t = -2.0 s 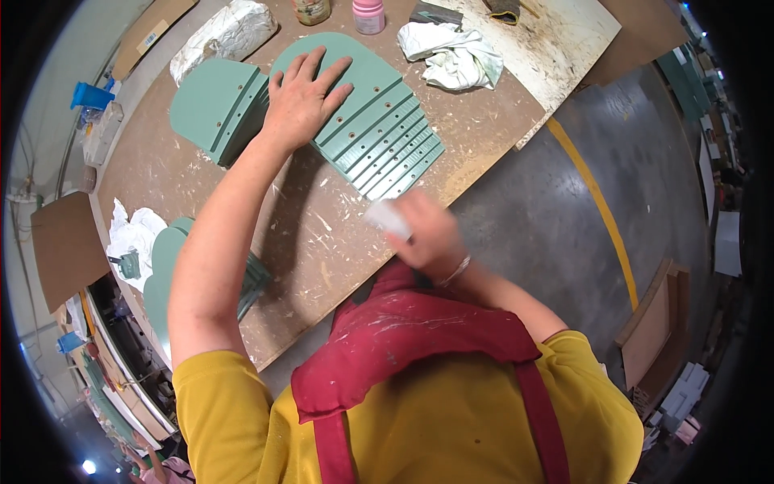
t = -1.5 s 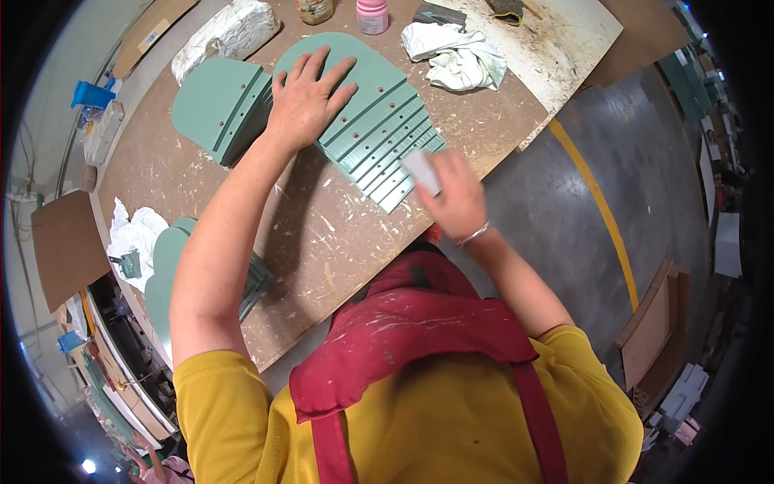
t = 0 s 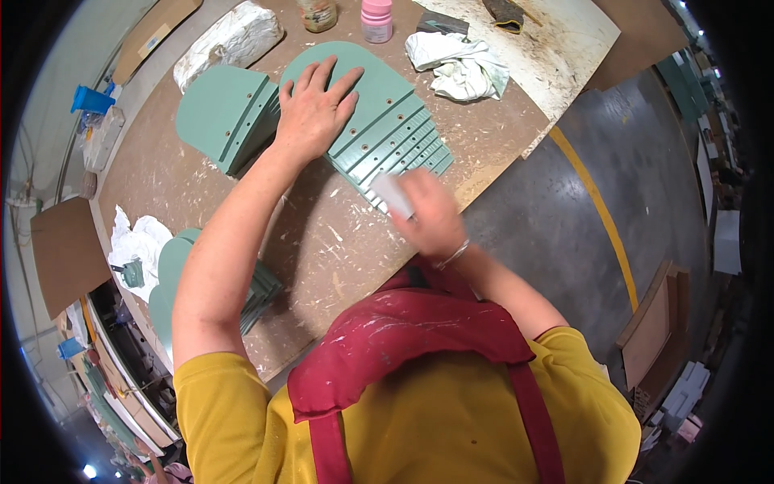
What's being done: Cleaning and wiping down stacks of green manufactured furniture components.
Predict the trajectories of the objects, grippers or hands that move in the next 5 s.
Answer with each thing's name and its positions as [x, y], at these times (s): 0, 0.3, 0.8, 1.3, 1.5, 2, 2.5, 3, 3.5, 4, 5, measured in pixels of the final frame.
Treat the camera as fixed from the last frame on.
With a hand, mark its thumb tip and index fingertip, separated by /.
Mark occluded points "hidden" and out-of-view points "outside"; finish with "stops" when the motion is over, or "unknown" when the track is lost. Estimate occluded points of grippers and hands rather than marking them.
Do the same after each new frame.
gray sanding sponge: [392, 195] [440, 151] [349, 231] [406, 145] [350, 209] [380, 138] [427, 154] [344, 209] [346, 219] [392, 196] [316, 138]
right hand: [395, 210]/[398, 181] [430, 169]/[437, 141] [362, 238]/[359, 207] [401, 161]/[409, 133] [363, 217]/[360, 183] [380, 155]/[387, 125] [421, 168]/[430, 140] [359, 211]/[359, 179] [354, 233]/[352, 201] [401, 209]/[397, 174] [334, 131]/[316, 123]

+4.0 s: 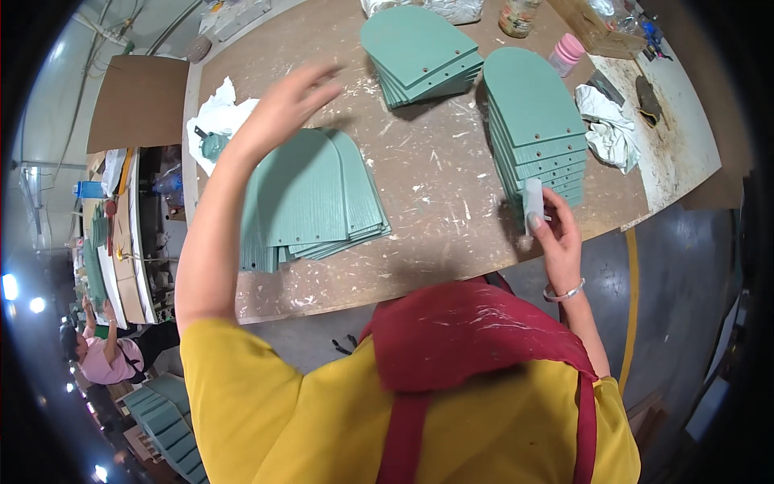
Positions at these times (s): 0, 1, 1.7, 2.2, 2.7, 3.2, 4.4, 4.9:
gray sanding sponge: [533, 204] [509, 123] [252, 139] [262, 133] stops
white wiping rag: [608, 128] [608, 128] [608, 128] [599, 121] [557, 113] [591, 134] [593, 168] [570, 173]
left hand: [339, 92]/[339, 70] [306, 166]/[286, 140] [319, 172]/[310, 148] [440, 117]/[449, 77] [527, 103]/[535, 78] [533, 98]/[538, 75] [538, 94]/[541, 71] [541, 92]/[545, 69]
right hand: [537, 218]/[543, 189] [528, 128]/[507, 112] [261, 139]/[265, 120] [605, 122]/[626, 114] [544, 143]/[543, 115] [584, 144]/[584, 124] [579, 177]/[574, 163] [575, 202]/[575, 185]

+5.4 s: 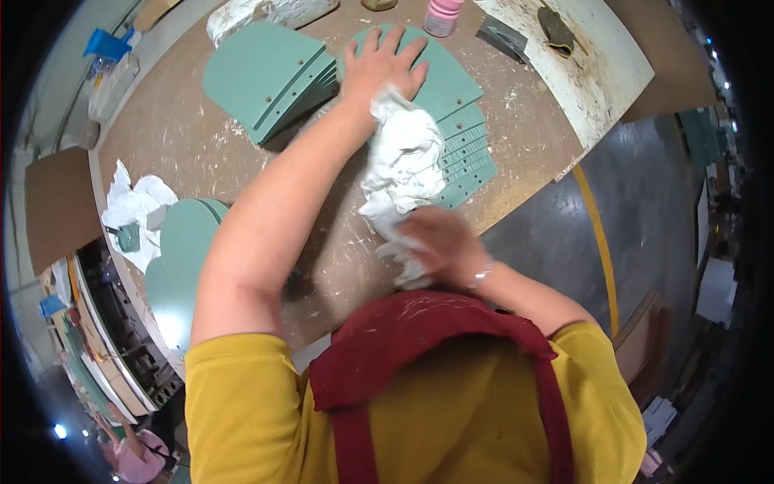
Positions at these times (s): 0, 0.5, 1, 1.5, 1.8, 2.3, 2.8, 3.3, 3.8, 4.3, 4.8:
white wiping rag: [402, 175] [527, 155] [530, 168] [498, 168] [460, 196] [523, 164] [477, 162] [479, 167] [509, 160] [515, 122] [535, 114]
right hand: [415, 240]/[403, 222] [537, 173]/[535, 155] [532, 181]/[532, 167] [487, 184]/[485, 167] [448, 234]/[445, 224] [509, 186]/[505, 171] [473, 203]/[461, 188] [476, 195]/[466, 175] [498, 177]/[490, 159] [522, 144]/[515, 131] [570, 120]/[558, 102]

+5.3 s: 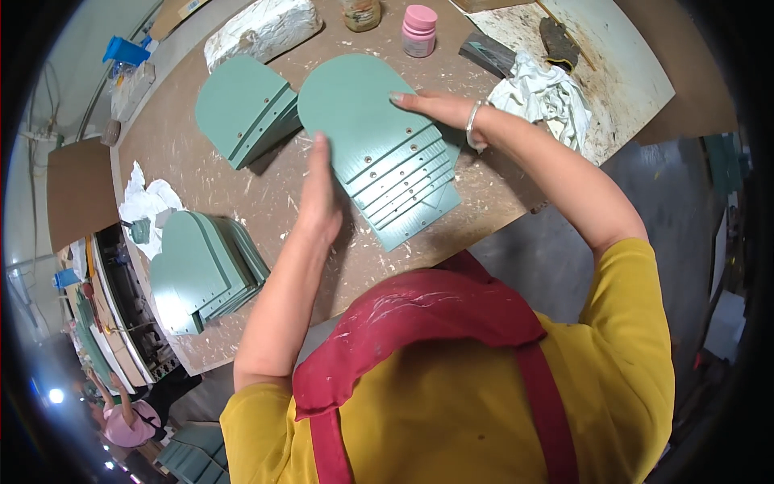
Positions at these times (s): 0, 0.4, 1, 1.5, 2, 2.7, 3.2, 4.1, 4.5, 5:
stack of green arched panels: [377, 143] [389, 151] [386, 155] [412, 212] [446, 211] [460, 151] [449, 186] [372, 203] [358, 202] [415, 153]
left hand: [329, 136]/[323, 138] [353, 162]/[342, 160] [348, 165]/[367, 171] [381, 234]/[379, 214] [412, 247]/[402, 203] [453, 202]/[437, 147] [387, 184]/[388, 158] [315, 211]/[298, 186] [312, 192]/[315, 180] [375, 142]/[369, 134]
right hand: [393, 94]/[397, 109] [414, 130]/[406, 133] [415, 140]/[403, 144] [445, 221]/[444, 205] [475, 244]/[466, 225] [486, 163]/[501, 124] [493, 173]/[477, 164] [401, 194]/[409, 156] [374, 185]/[377, 166] [432, 127]/[429, 127]

